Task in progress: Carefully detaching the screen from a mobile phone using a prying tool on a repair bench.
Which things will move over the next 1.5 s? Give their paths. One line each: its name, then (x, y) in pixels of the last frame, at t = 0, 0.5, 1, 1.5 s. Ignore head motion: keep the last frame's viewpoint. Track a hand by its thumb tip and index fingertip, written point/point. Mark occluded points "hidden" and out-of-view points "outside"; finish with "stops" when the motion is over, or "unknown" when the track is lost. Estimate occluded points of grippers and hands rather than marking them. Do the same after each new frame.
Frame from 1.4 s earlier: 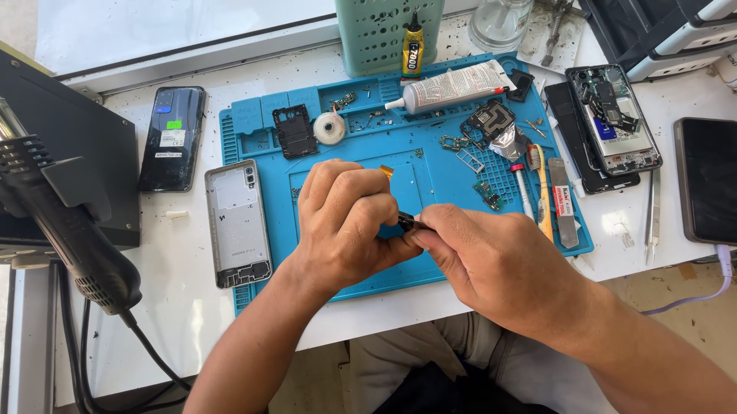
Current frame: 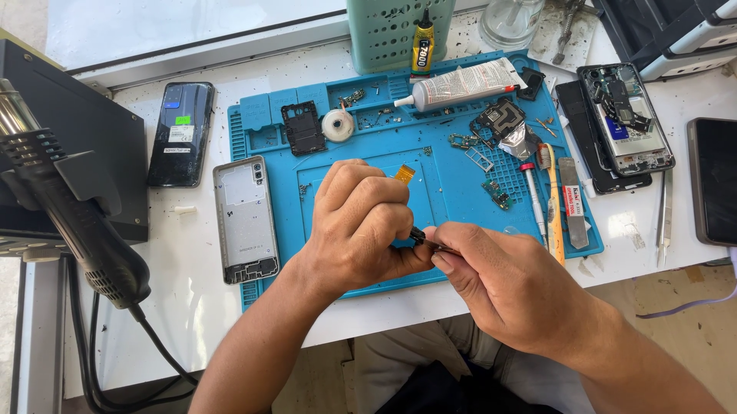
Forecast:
thin metal prying tool: (439, 246) (438, 245) (442, 243) (436, 214)
left hand: (430, 230)/(397, 229) (429, 228)/(396, 229) (429, 233)/(403, 223) (428, 211)/(404, 203)
right hand: (445, 263)/(434, 241) (444, 263)/(435, 242) (443, 260)/(442, 253) (449, 231)/(440, 212)

